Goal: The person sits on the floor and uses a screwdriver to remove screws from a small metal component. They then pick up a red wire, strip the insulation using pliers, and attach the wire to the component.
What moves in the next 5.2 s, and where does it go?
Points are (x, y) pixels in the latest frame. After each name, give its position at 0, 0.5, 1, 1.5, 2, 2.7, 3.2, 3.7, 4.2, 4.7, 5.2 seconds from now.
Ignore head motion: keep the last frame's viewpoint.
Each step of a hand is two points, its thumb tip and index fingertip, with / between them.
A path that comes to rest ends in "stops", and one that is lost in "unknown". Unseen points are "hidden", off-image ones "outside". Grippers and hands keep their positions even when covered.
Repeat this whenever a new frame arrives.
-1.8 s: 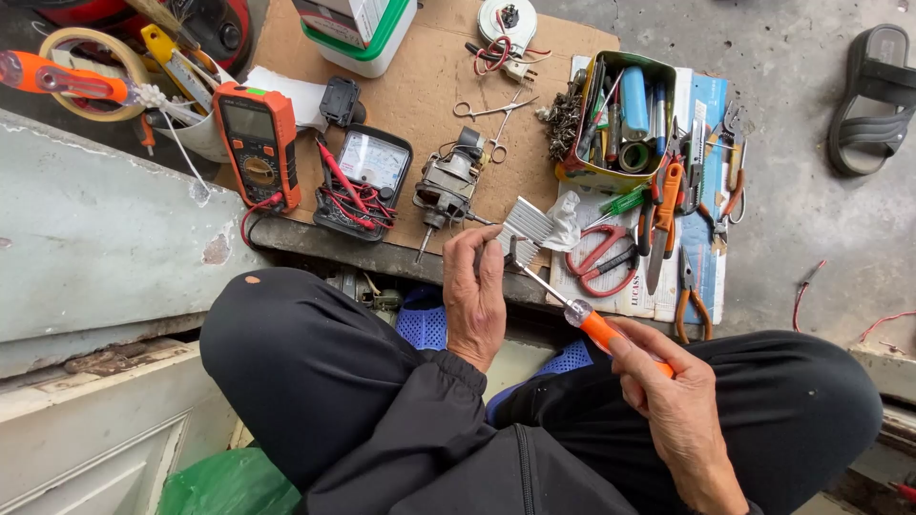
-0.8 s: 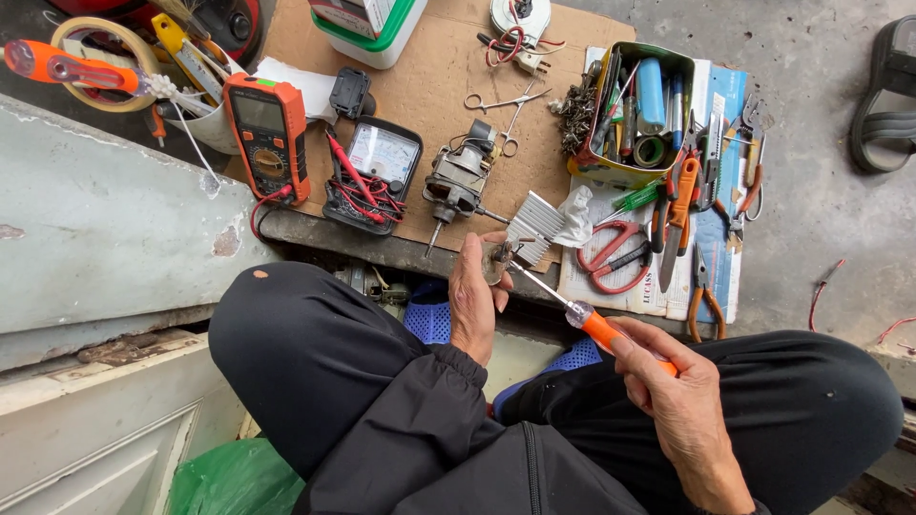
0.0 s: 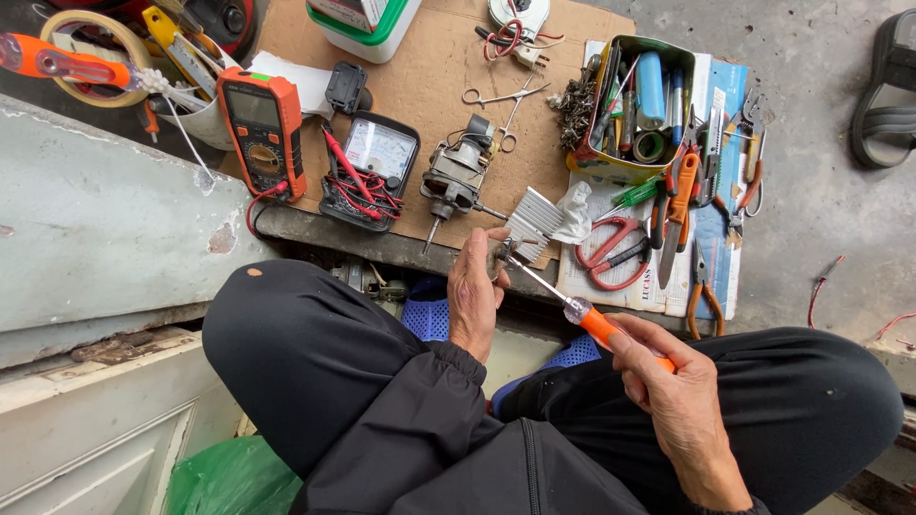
orange-handled screwdriver: (593, 322) (594, 331) (585, 335) (574, 325) (577, 336) (568, 331) (571, 312) (585, 301) (604, 288) (612, 282) (587, 284)
small metal component: (501, 252) (504, 245) (509, 246) (502, 245) (500, 249) (497, 244) (497, 244) (496, 236) (499, 233) (499, 238) (492, 230)
left hand: (475, 235)/(512, 233) (482, 238)/(517, 223) (494, 230)/(517, 224) (487, 226)/(510, 229) (498, 227)/(519, 219) (493, 216)/(505, 227) (500, 224)/(510, 235) (475, 211)/(504, 216) (479, 222)/(487, 197) (482, 227)/(486, 189) (477, 216)/(496, 212)
right hand: (617, 340)/(612, 315) (627, 334)/(598, 328) (601, 332)/(572, 340) (579, 333)/(561, 321) (579, 325)/(576, 351) (560, 318)/(567, 363) (559, 318)/(592, 325) (582, 285)/(592, 333) (597, 312)/(599, 291) (605, 304)/(604, 287) (600, 294)/(589, 287)

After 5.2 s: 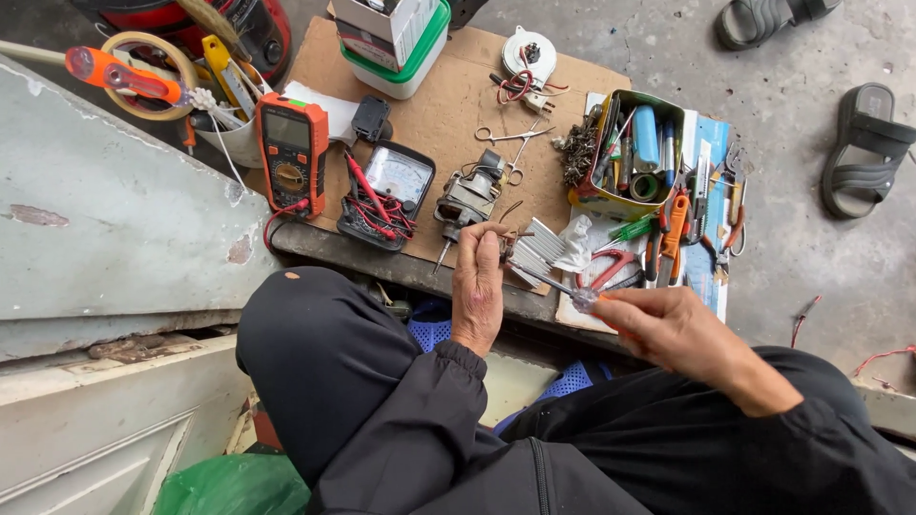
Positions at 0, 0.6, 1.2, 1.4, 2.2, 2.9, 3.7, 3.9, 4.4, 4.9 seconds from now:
orange-handled screwdriver: (591, 302) (592, 309) (595, 294) (596, 297) (602, 300) (611, 288) (635, 239) (633, 242) (619, 292) (600, 282)
right hand: (604, 311)/(592, 306) (601, 314)/(582, 324) (603, 311)/(598, 282) (598, 322)/(604, 295) (608, 313)/(618, 297) (616, 313)/(618, 271) (696, 219)/(686, 222) (690, 232)/(684, 226) (644, 265)/(610, 275) (595, 298)/(604, 268)

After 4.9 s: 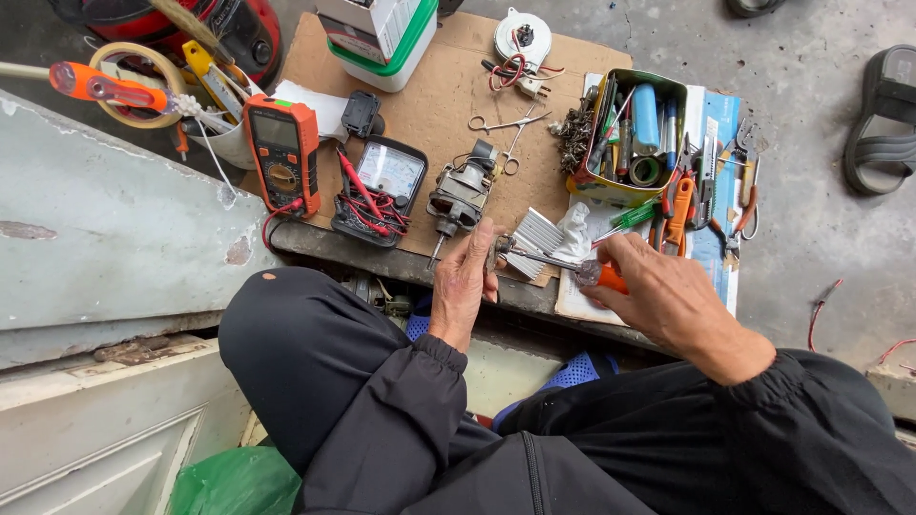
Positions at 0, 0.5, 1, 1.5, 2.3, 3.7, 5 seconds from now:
orange-handled screwdriver: (603, 275) (598, 271) (626, 266) (627, 271) (635, 279) (598, 248) (613, 260)
small metal component: (498, 248) (501, 250) (505, 251) (511, 249) (515, 249) (539, 213) (542, 216)
left hand: (485, 226)/(503, 230) (492, 226)/(508, 235) (496, 228)/(512, 239) (505, 230)/(513, 240) (507, 232)/(517, 240) (539, 198)/(534, 189) (536, 209)/(529, 195)
right hand: (598, 291)/(607, 260) (583, 289)/(590, 252) (565, 255)/(585, 268) (552, 261)/(577, 267) (548, 264)/(567, 262) (559, 228)/(563, 228) (568, 235)/(564, 232)

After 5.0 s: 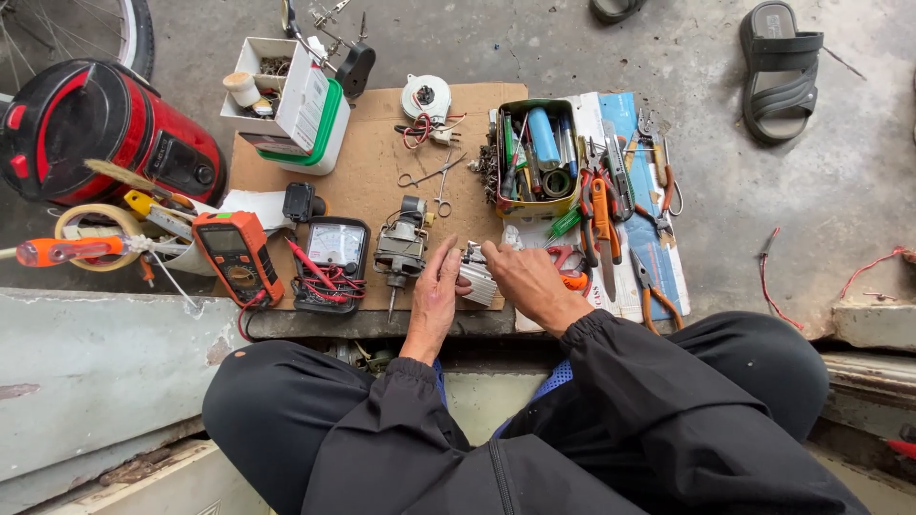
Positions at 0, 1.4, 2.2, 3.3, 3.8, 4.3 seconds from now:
small metal component: (469, 255) (459, 269) (445, 287) (450, 283) stops
left hand: (458, 251)/(455, 238) (438, 268)/(443, 247) (425, 267)/(448, 274) (430, 273)/(448, 274) (431, 272)/(442, 268) (436, 273)/(441, 263)
right hand: (503, 263)/(498, 262) (467, 257)/(471, 265) (454, 283)/(453, 281) (459, 283)/(457, 272) (458, 280)/(462, 273) (463, 279)/(465, 274)

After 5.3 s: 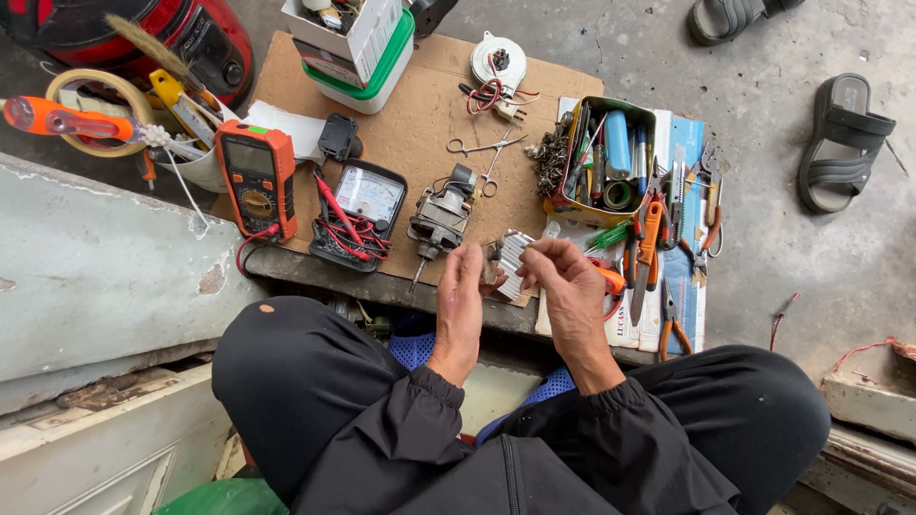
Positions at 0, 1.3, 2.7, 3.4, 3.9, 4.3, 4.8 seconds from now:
orange-handled screwdriver: (597, 273) (597, 273) (597, 273) (597, 273) (573, 263) (617, 323) (591, 365)
small metal component: (491, 269) (476, 270) (489, 318) (502, 316) (499, 302) (492, 308) (494, 310)
tiny dark screw: (521, 265) hidden (486, 212) stops
left hand: (471, 249)/(484, 249) (464, 243)/(480, 263) (490, 297)/(497, 310) (509, 296)/(516, 304) (503, 294)/(504, 285) (481, 290)/(503, 279) (485, 282)/(502, 291)
right hand: (527, 250)/(531, 244) (499, 261)/(496, 248) (508, 316)/(505, 317) (532, 311)/(522, 293) (584, 284)/(586, 267) (635, 357)/(623, 317) (615, 389)/(606, 359)

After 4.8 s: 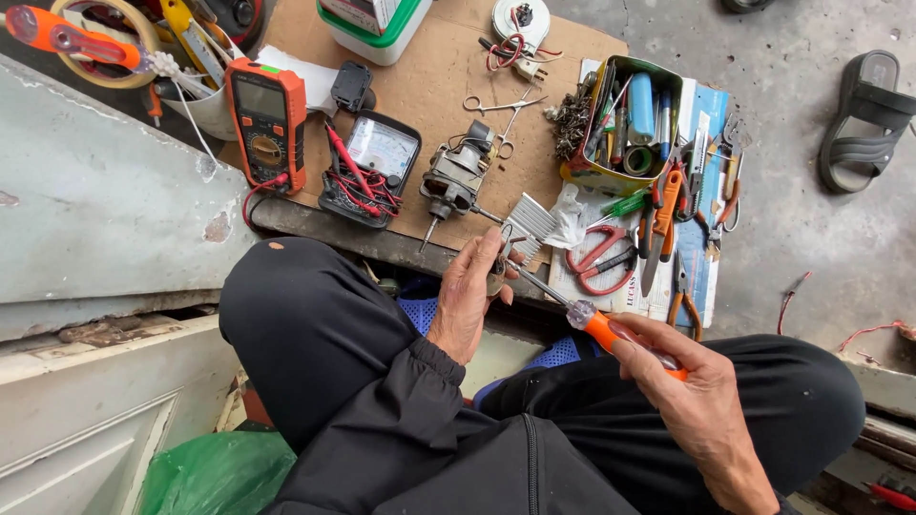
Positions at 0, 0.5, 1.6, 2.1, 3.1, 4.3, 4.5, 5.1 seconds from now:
orange-handled screwdriver: (597, 326) (593, 328) (596, 345) (591, 350) (591, 348) (599, 316) stops
left hand: (493, 237)/(509, 248) (487, 241)/(498, 258) (503, 247)/(501, 269) (503, 248)/(507, 270) (506, 251)/(509, 280) (492, 242)/(511, 264) stops
right hand: (619, 350)/(611, 321) (617, 352)/(609, 322) (627, 339)/(581, 338) (612, 355)/(582, 350) (590, 345)/(576, 370) (604, 335)/(599, 292) (594, 326)/(620, 370) (593, 331)/(589, 357)

